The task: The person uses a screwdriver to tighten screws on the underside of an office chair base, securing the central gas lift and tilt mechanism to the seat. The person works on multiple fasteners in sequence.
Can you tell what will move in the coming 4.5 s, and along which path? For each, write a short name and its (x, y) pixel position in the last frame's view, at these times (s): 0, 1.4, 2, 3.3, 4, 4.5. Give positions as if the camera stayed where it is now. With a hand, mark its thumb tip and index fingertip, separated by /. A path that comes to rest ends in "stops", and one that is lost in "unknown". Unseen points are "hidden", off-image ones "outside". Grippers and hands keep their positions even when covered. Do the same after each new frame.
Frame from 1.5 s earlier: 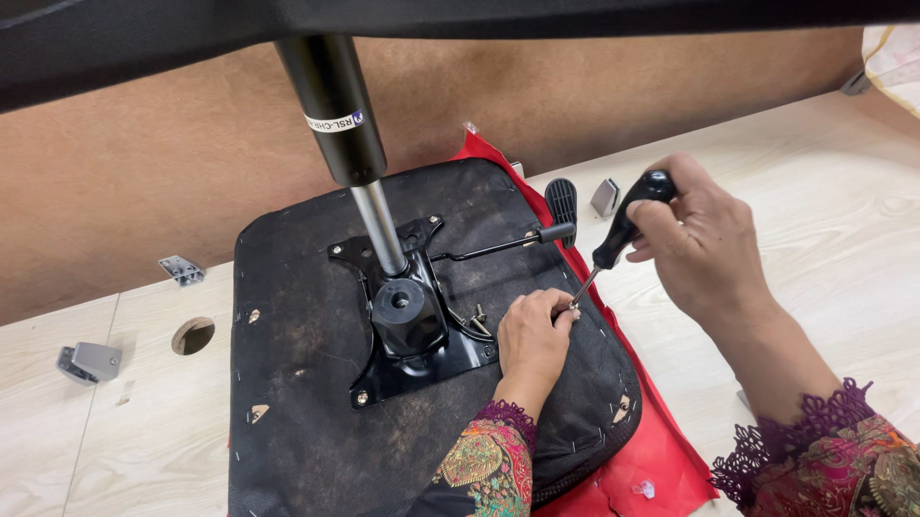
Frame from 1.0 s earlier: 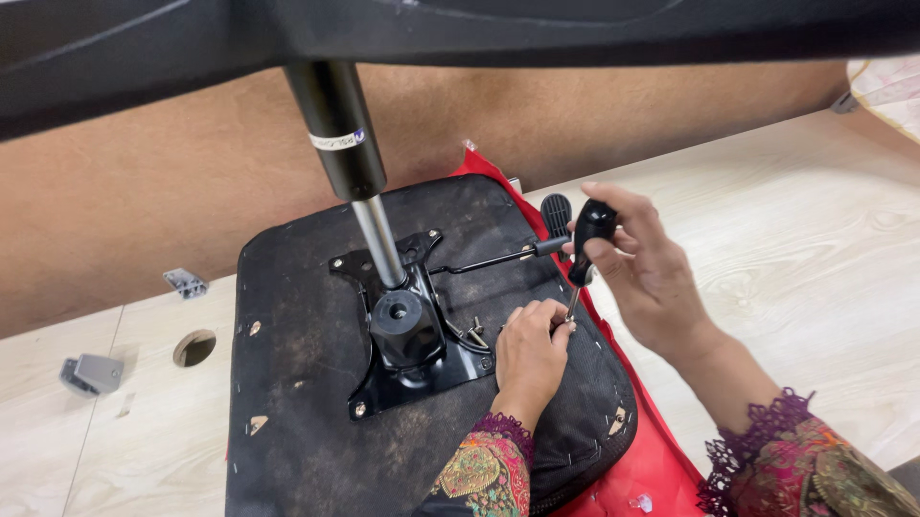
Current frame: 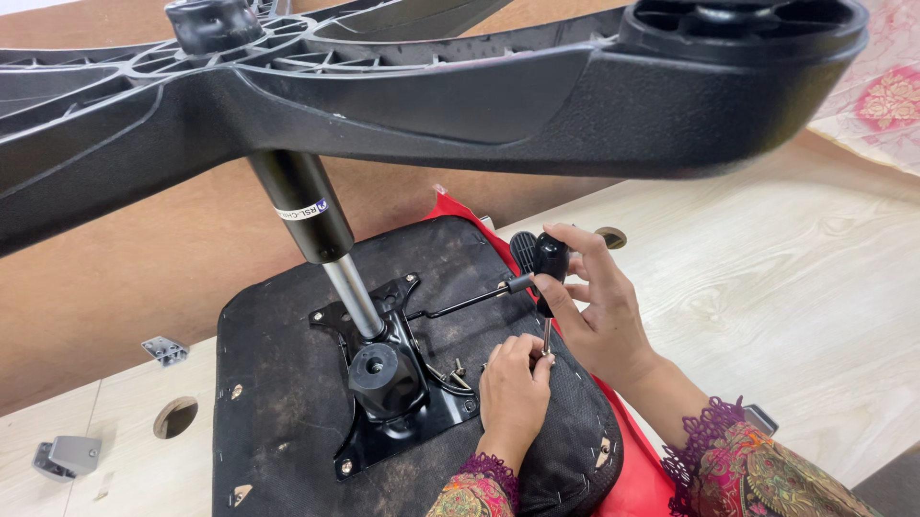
right hand: (537, 278)/(547, 226) (541, 272)/(541, 216) (513, 284)/(517, 230) (520, 275)/(522, 232) (526, 278)/(535, 231) (537, 282)/(542, 234)

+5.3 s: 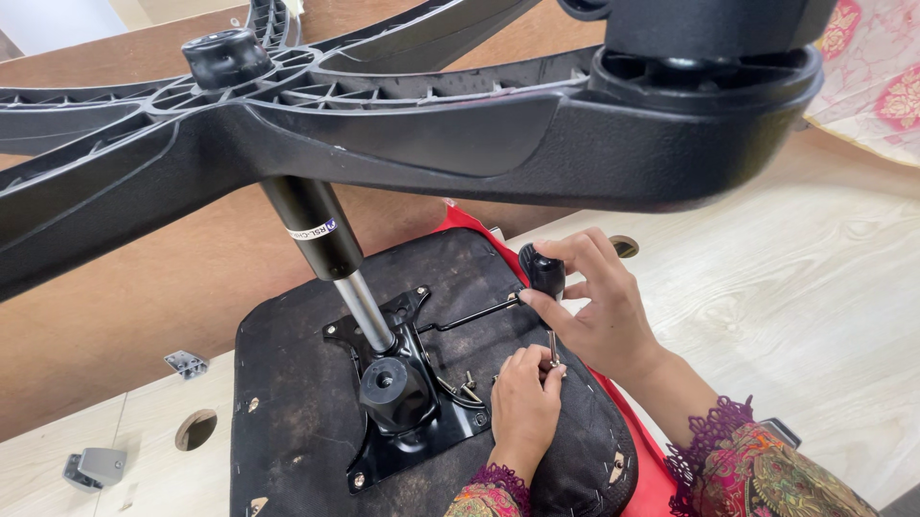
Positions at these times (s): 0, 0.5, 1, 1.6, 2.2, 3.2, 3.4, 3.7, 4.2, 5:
right hand: (526, 294)/(539, 249) (530, 288)/(531, 248) (534, 286)/(533, 246) (538, 292)/(539, 250) (538, 291)/(532, 250) (536, 298)/(531, 251) (534, 291)/(536, 249) (552, 296)/(539, 249) stops

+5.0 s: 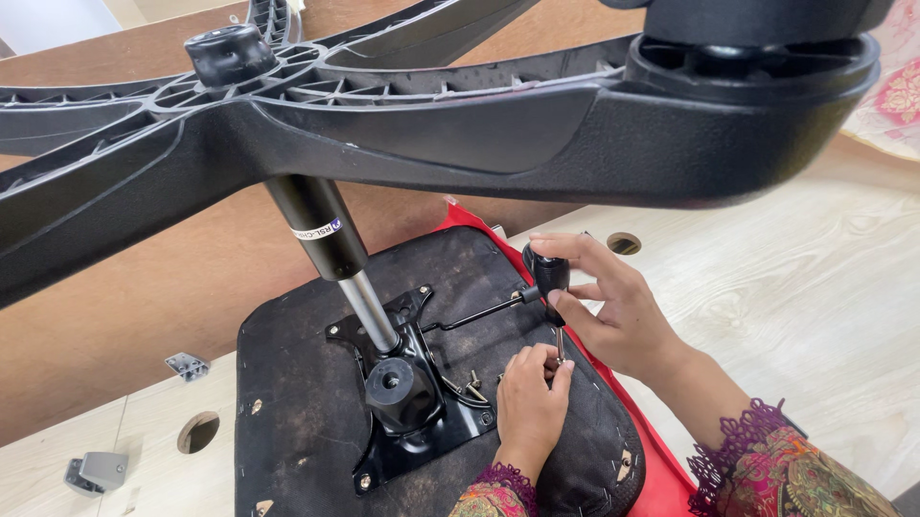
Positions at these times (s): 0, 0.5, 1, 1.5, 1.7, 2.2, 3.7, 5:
right hand: (551, 298)/(536, 248) (544, 299)/(537, 253) (528, 299)/(535, 262) (545, 291)/(543, 257) (528, 296)/(539, 258) (532, 293)/(536, 260) (549, 303)/(547, 261) (528, 298)/(537, 263)

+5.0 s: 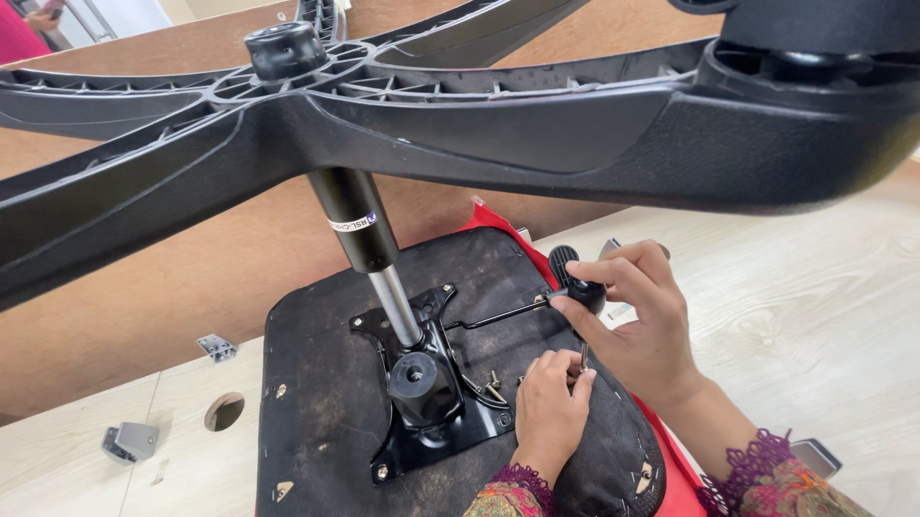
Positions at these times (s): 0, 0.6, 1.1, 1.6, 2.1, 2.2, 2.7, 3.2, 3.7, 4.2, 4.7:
black-handled screwdriver: (586, 307) (580, 306) (585, 302) (588, 299) (581, 303) (581, 301) (583, 307) (573, 306) (579, 303) (568, 310) (579, 305)
right hand: (558, 301)/(570, 266) (550, 301)/(569, 277) (573, 299)/(570, 269) (590, 291)/(577, 256) (581, 306)/(573, 277) (583, 297)/(568, 268) (556, 310)/(574, 282) (561, 304)/(558, 278) (581, 295)/(567, 269) (543, 311)/(564, 285) (558, 294)/(571, 278)

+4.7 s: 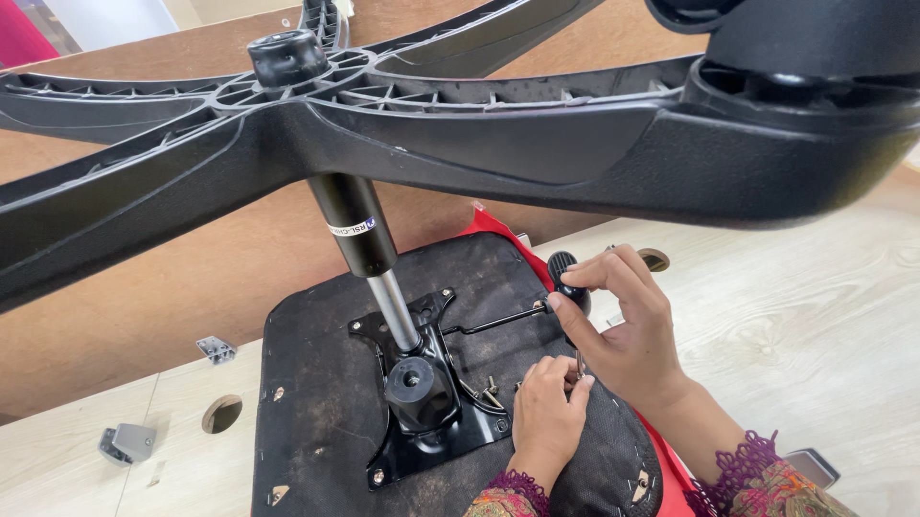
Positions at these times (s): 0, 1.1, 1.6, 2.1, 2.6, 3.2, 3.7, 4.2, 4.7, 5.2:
right hand: (554, 299)/(567, 283) (547, 317)/(553, 289) (550, 306)/(567, 294) (563, 299)/(556, 277) (570, 302)/(566, 286) (547, 308)/(567, 284) (558, 297)/(571, 287) (578, 291)/(566, 275) (547, 305)/(570, 280) (568, 291)/(579, 285)

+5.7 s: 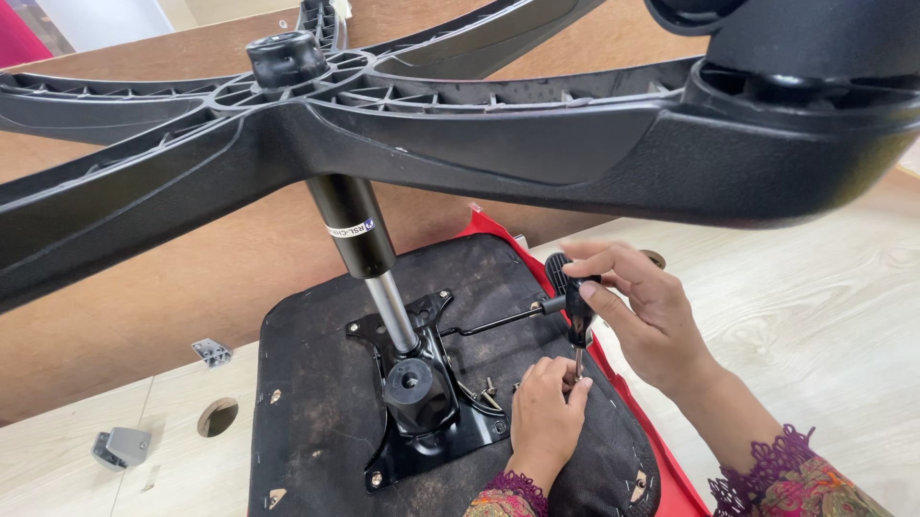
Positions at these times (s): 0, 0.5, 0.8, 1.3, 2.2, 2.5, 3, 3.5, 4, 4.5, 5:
right hand: (584, 287)/(568, 274) (539, 313)/(557, 293) (589, 291)/(570, 273) (561, 300)/(584, 283) (577, 300)/(566, 283) (565, 301)/(569, 290) (584, 295)/(571, 273) (555, 307)/(568, 281) (549, 317)/(558, 293) (578, 309)/(565, 282) (552, 315)/(562, 287)

